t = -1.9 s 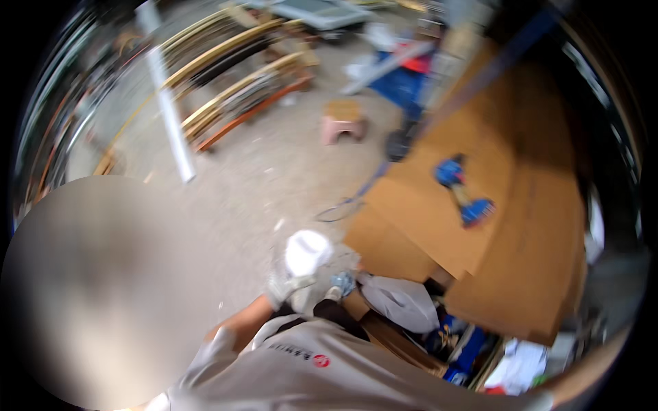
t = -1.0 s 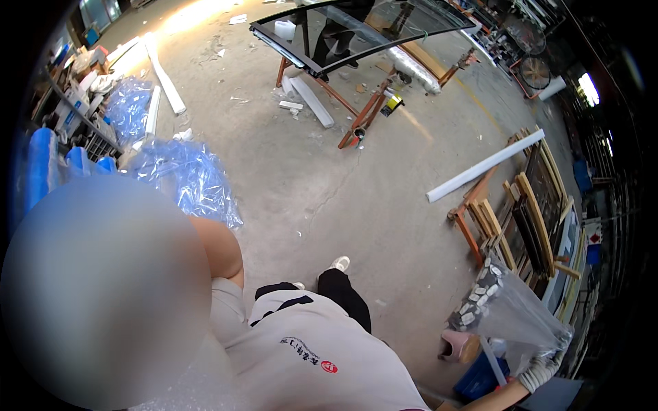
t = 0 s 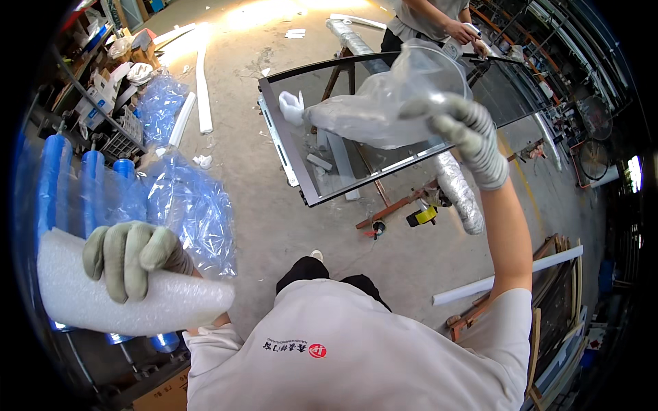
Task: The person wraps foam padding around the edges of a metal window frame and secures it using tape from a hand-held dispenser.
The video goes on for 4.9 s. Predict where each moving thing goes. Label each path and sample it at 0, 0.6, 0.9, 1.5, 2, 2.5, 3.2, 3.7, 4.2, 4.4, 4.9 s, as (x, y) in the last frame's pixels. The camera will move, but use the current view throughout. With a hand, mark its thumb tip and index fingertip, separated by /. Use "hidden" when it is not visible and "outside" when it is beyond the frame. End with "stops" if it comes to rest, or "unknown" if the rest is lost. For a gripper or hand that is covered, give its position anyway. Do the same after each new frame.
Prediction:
white foam pouch: (134, 288) (351, 171) (327, 144) (346, 184) (347, 187) (334, 201) (352, 194) (352, 187) (394, 194) (395, 191) (415, 173)
clear plastic bag of small parts: (382, 105) (338, 133) (353, 142) (344, 146) (346, 147) (351, 157) (357, 146) (360, 146) (355, 150) stops
handful of black and silver clips: hidden hidden hidden hidden hidden hidden hidden (384, 168) (432, 142) (429, 140) (449, 142)
left hand: (98, 294)/(98, 272) (329, 184)/(343, 142) (343, 148)/(326, 133) (351, 204)/(345, 162) (348, 220)/(344, 174) (345, 225)/(337, 185) (360, 220)/(352, 177) (348, 204)/(345, 168) (400, 232)/(387, 178) (406, 223)/(388, 184) (428, 198)/(407, 167)
right hand: (437, 121)/(422, 114) (350, 182)/(339, 172) (358, 152)/(346, 145) (334, 132)/(333, 122) (332, 149)/(332, 132) (336, 152)/(333, 135) (351, 122)/(345, 115) (380, 155)/(378, 161) (439, 131)/(426, 133) (436, 131)/(425, 132) (454, 130)/(441, 134)

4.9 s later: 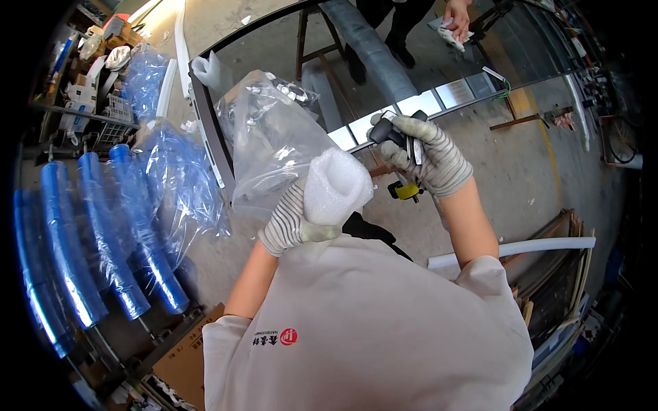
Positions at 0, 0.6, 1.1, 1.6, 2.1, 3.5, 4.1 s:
white foam pouch: (335, 188) (353, 205) (349, 209) (347, 210) (349, 207) (201, 241) (214, 234)
handful of black and silver clips: (397, 136) (389, 179) (375, 202) (380, 186) (350, 189) hidden hidden
left hand: (341, 233)/(332, 172) (354, 249)/(350, 180) (354, 252)/(361, 186) (350, 261)/(353, 187) (349, 259)/(347, 179) (217, 288)/(215, 203) (226, 286)/(229, 198)
right hand: (406, 118)/(387, 121) (376, 176)/(365, 163) (368, 193)/(361, 173) (368, 192)/(363, 183) (372, 207)/(362, 184) (291, 170)/(289, 157) (294, 161)/(296, 156)

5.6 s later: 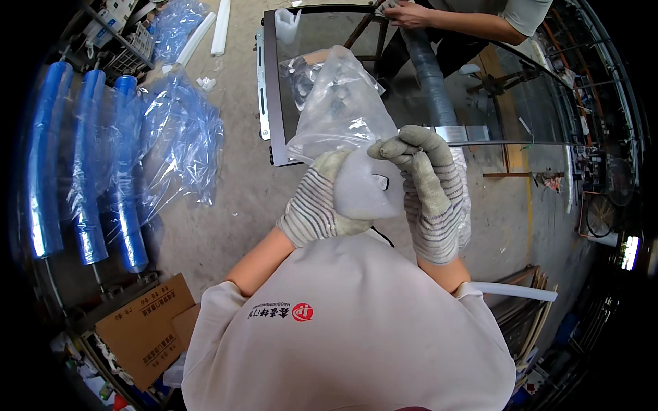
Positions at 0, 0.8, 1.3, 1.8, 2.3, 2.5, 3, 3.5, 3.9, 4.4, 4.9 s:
white foam pouch: (368, 185) (283, 178) (307, 179) (300, 176) (305, 171) (306, 173) (302, 176) (310, 177) (315, 179) (348, 188) (347, 193)
clear plastic bag of small parts: (337, 105) (343, 118) (343, 109) (343, 110) (343, 111) (343, 111) (342, 111) (344, 106) (338, 100) stops
handful of black and silver clips: (380, 182) (283, 190) (300, 188) (295, 184) (299, 182) (300, 182) (298, 186) (305, 186) (311, 187) hidden hidden
handful of black and silver clips: hidden hidden hidden hidden hidden hidden hidden (351, 155) (356, 160) (400, 168) (374, 195)
left hand: (370, 218)/(372, 157) (269, 168)/(289, 152) (284, 164)/(301, 155) (292, 175)/(302, 159) (299, 178)/(302, 155) (316, 223)/(304, 155) (312, 224)/(302, 164) (322, 226)/(309, 163) (325, 212)/(313, 157) (345, 191)/(343, 157) (350, 238)/(339, 158)
right hand: (416, 157)/(403, 131) (333, 112)/(335, 108) (329, 96)/(341, 76) (337, 93)/(350, 69) (337, 114)/(335, 106) (334, 121)/(327, 114) (353, 123)/(346, 126) (347, 135)/(346, 136) (353, 160)/(346, 158) (404, 163)/(393, 151) (387, 192)/(377, 180)

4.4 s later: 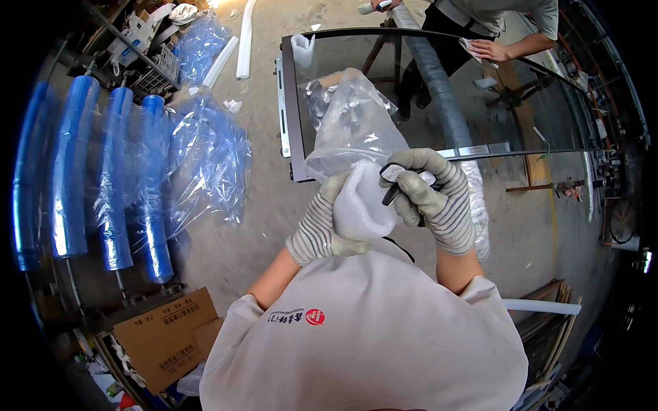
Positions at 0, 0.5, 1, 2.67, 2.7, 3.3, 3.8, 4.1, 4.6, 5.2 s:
white foam pouch: (364, 202) (362, 206) (365, 212) (356, 194) (355, 194) (296, 193) (306, 195) (320, 191) (318, 186) (310, 189)
clear plastic bag of small parts: (353, 123) (353, 123) (353, 123) (353, 123) (353, 123) (358, 131) (366, 130) stops
handful of black and silver clips: (403, 180) (383, 205) (379, 211) hidden hidden (292, 204) (304, 200) (317, 198) (315, 192) (308, 193)
left hand: (360, 205)/(359, 174) (365, 248)/(354, 174) (373, 256)/(367, 180) (367, 233)/(346, 167) (366, 233)/(345, 167) (311, 218)/(288, 180) (334, 237)/(294, 174) (343, 232)/(307, 171) (336, 227)/(308, 170) (331, 230)/(298, 168)
right hand: (406, 175)/(397, 165) (395, 202)/(385, 192) (397, 203)/(384, 192) (386, 202)/(383, 179) (384, 205)/(381, 183) (350, 128)/(358, 113) (344, 137)/(350, 123) (346, 126)/(349, 116) (345, 116)/(348, 104) (341, 121)/(345, 110)

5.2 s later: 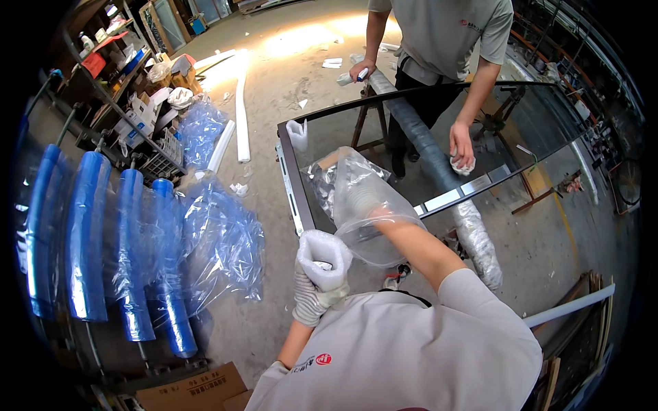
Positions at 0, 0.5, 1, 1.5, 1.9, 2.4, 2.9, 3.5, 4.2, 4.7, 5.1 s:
white foam pouch: (324, 261) (328, 255) (326, 254) (321, 265) (328, 295) (415, 330) (415, 305) (415, 280) (524, 280) (555, 250) (553, 221)
black tape dispenser with yellow roll: hidden hidden hidden (443, 264) (443, 264) (443, 264) (443, 264) (483, 266) (527, 267) (596, 241) (586, 212)
black and silver clip: hidden hidden (375, 255) (323, 267) hidden hidden hidden hidden hidden hidden hidden
left hand: (348, 292)/(312, 245) (353, 289)/(316, 241) (342, 283)/(311, 241) (332, 289)/(292, 248) (358, 314)/(290, 276) (417, 335)/(411, 316) (420, 311)/(421, 292) (419, 282)/(419, 272) (530, 275)/(523, 264) (565, 243)/(558, 242) (564, 225)/(561, 224)
right hand: (341, 197)/(343, 186) (343, 198)/(347, 188) (379, 255)/(384, 253) (323, 262)/(319, 245) (330, 310)/(336, 277) (434, 334)/(429, 304) (437, 283)/(433, 285) (433, 263)/(431, 266) (527, 269)/(519, 264) (599, 255)/(587, 244) (587, 225)/(583, 227)

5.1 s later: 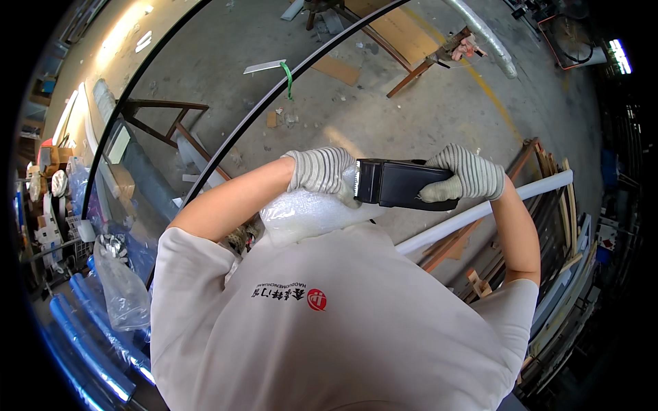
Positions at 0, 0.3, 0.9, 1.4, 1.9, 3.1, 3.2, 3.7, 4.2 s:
white foam pouch: (314, 211) (316, 173) (376, 134) (364, 139) (359, 133) (348, 140) (343, 141) (345, 151) (351, 139)
black tape dispenser with yellow roll: (405, 185) (409, 131) (450, 90) (454, 73) (424, 78) (415, 67) (426, 62) (422, 103) (438, 94)
left hand: (351, 208)/(356, 196) (358, 182)/(363, 165) (394, 129)/(395, 121) (386, 111)/(380, 114) (382, 110)/(383, 107) (369, 125)/(370, 111) (362, 129)/(368, 119) (371, 112)/(377, 116) (378, 127)/(379, 114)
right hand: (426, 198)/(430, 188) (421, 151)/(431, 145) (465, 101)/(464, 92) (473, 77)/(463, 77) (440, 88)/(441, 89) (424, 77)/(432, 79) (438, 71)/(439, 78) (427, 113)/(435, 102) (458, 109)/(451, 101)

